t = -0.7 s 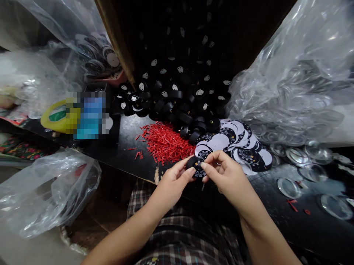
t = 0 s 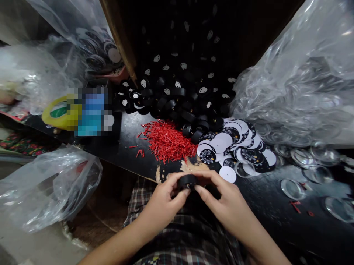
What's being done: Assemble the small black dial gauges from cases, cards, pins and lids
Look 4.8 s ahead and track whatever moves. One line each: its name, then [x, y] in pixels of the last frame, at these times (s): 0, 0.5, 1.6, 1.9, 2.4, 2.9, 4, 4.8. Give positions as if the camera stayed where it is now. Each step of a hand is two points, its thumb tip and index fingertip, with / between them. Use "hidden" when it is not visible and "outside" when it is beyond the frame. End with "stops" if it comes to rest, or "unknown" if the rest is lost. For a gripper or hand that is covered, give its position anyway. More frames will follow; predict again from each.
black round gauge case: [187, 181] [170, 159] [184, 164] [179, 156] [192, 161] [194, 163] [207, 167] [209, 175]
printed black dial card: [188, 186] [171, 158] [186, 167] [179, 155] [195, 164] hidden [208, 167] hidden
small red pointer pin: hidden hidden [196, 162] [198, 165] [196, 167] hidden [208, 168] hidden
clear round plastic lid: hidden hidden hidden hidden hidden hidden [280, 142] [210, 180]
left hand: [189, 188]/[192, 175] [171, 159]/[171, 152] [185, 168]/[185, 158] [184, 162]/[179, 146] [197, 168]/[196, 158] [195, 171]/[196, 159] [201, 165]/[203, 156] [217, 186]/[218, 166]
right hand: [198, 182]/[192, 175] [188, 160]/[191, 164] [200, 166]/[201, 170] [203, 167]/[201, 173] [202, 167]/[201, 175] [201, 170]/[204, 181] [284, 140]/[274, 134] [219, 157]/[214, 172]

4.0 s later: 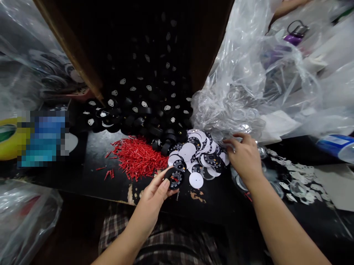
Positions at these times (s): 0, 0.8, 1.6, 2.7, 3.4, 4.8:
black round gauge case: [174, 178] [174, 186] hidden hidden hidden hidden
clear round plastic lid: [230, 146] [175, 190] hidden hidden hidden hidden
black round gauge case: hidden hidden hidden [143, 176] [160, 175] [146, 192]
printed black dial card: hidden hidden hidden [178, 170] [164, 178] [147, 193]
left hand: [168, 177]/[171, 168] [182, 194]/[182, 175] [137, 167]/[137, 156] [135, 169]/[147, 166] [154, 175]/[160, 165] [149, 196]/[151, 183]
right hand: [232, 145]/[226, 140] [180, 168]/[179, 182] [154, 184]/[155, 195] [177, 173]/[174, 170] [173, 174]/[167, 170] [167, 186]/[162, 186]

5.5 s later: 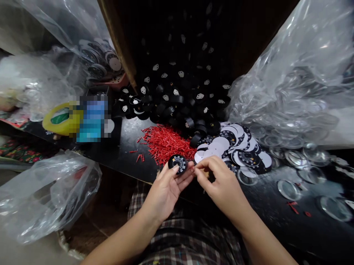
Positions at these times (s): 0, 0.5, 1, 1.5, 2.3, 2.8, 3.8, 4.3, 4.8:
black round gauge case: [177, 165] [191, 162] [195, 163] [196, 171] [206, 170] [212, 178] [210, 184] [136, 200] hidden
printed black dial card: [178, 164] [193, 163] [197, 168] hidden hidden [212, 178] hidden hidden hidden
small red pointer pin: [195, 166] [194, 168] [197, 168] hidden hidden [212, 178] hidden hidden hidden
clear round plastic lid: [247, 177] [247, 177] [247, 177] [247, 177] [247, 177] [250, 173] [212, 189] hidden hidden
left hand: [180, 165]/[182, 162] [192, 165]/[190, 154] [199, 171]/[197, 161] [195, 179]/[197, 165] [207, 174]/[205, 159] [208, 173]/[212, 167] [217, 193]/[216, 170] [145, 199]/[144, 183] [194, 139]/[194, 134]
right hand: [196, 170]/[196, 171] [201, 170]/[200, 176] [205, 171]/[202, 175] [204, 177]/[203, 187] [217, 174]/[215, 178] [247, 171]/[247, 164] [223, 163]/[217, 178] [208, 164]/[203, 174] [210, 173]/[208, 176]

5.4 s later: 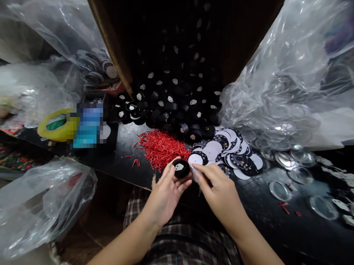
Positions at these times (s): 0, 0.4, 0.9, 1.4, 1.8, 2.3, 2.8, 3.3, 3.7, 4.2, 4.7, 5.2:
black round gauge case: [181, 169] [181, 170] [188, 172] [190, 177] [178, 187] [162, 174] [175, 168] [182, 165] [183, 167] [183, 172] [186, 169] [192, 173]
printed black dial card: [194, 173] [197, 178] [193, 176] [193, 182] [180, 191] [163, 173] [176, 168] [183, 165] [184, 170] [187, 171] [190, 172] [193, 173]
small red pointer pin: hidden hidden hidden hidden hidden hidden [187, 166] [183, 171] [186, 172] [188, 172] [191, 173] [193, 174]
left hand: [174, 165]/[178, 160] [175, 166]/[181, 160] [189, 176]/[190, 162] [192, 181]/[192, 170] [179, 192]/[183, 178] [164, 172]/[166, 166] [177, 169]/[179, 163] [183, 169]/[181, 160] [186, 173]/[185, 165] [183, 178]/[185, 168] [185, 172]/[186, 159] [191, 174]/[191, 160]
right hand: [200, 172]/[194, 164] [200, 171]/[199, 172] [198, 170]/[197, 170] [195, 174]/[198, 174] [189, 185]/[186, 181] [185, 164]/[187, 168] [188, 169]/[188, 171] [189, 171]/[187, 176] [191, 172]/[190, 178] [189, 178]/[193, 189] [193, 172]/[190, 177] [258, 146]/[256, 135]

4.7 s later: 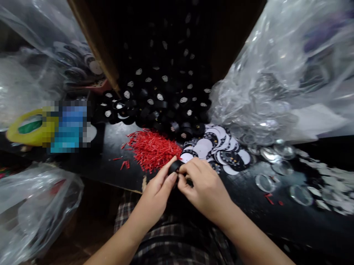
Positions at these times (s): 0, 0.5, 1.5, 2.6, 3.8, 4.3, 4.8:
black round gauge case: [176, 169] [183, 172] [184, 174] hidden hidden hidden hidden
clear round plastic lid: hidden [251, 137] [185, 175] hidden hidden hidden hidden
black round gauge case: hidden hidden hidden hidden [191, 202] [180, 195] [169, 189]
left hand: [176, 172]/[177, 158] [182, 173]/[182, 159] [186, 172]/[187, 160] [153, 140]/[152, 129] [168, 165]/[169, 160] [183, 210]/[184, 195] [184, 207]/[182, 191]
right hand: [184, 172]/[181, 177] [245, 142]/[243, 132] [193, 170]/[184, 161] [192, 179]/[195, 188] [194, 156]/[193, 157] [196, 158]/[197, 156] [202, 156]/[199, 154]

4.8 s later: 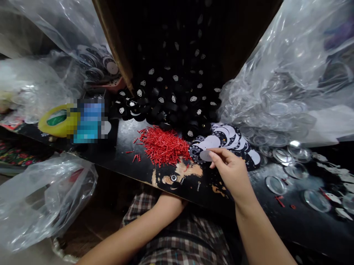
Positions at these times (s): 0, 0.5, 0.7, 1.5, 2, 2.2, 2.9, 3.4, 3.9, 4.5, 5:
black round gauge case: [177, 180] [168, 174] [173, 169] [182, 167] [189, 170] [189, 171] [172, 172] [180, 165] [182, 165] [186, 164] [187, 171]
printed black dial card: [206, 155] [191, 166] [190, 167] [200, 169] [194, 173] [193, 176] [173, 172] [180, 165] [184, 166] [188, 167] hidden
left hand: [191, 201]/[189, 186] [174, 180]/[169, 165] [179, 171]/[173, 157] [177, 165]/[183, 158] [187, 173]/[188, 160] [192, 177]/[192, 164] [174, 172]/[173, 168] [181, 165]/[183, 162] unknown
right hand: [211, 153]/[207, 150] [199, 169]/[194, 164] [196, 171]/[191, 162] [203, 166]/[203, 162] [196, 167]/[200, 168] [194, 169]/[199, 170] [192, 158]/[194, 162] [195, 167]/[195, 170] [195, 169]/[194, 173] [195, 171]/[194, 177] [194, 175]/[198, 187]

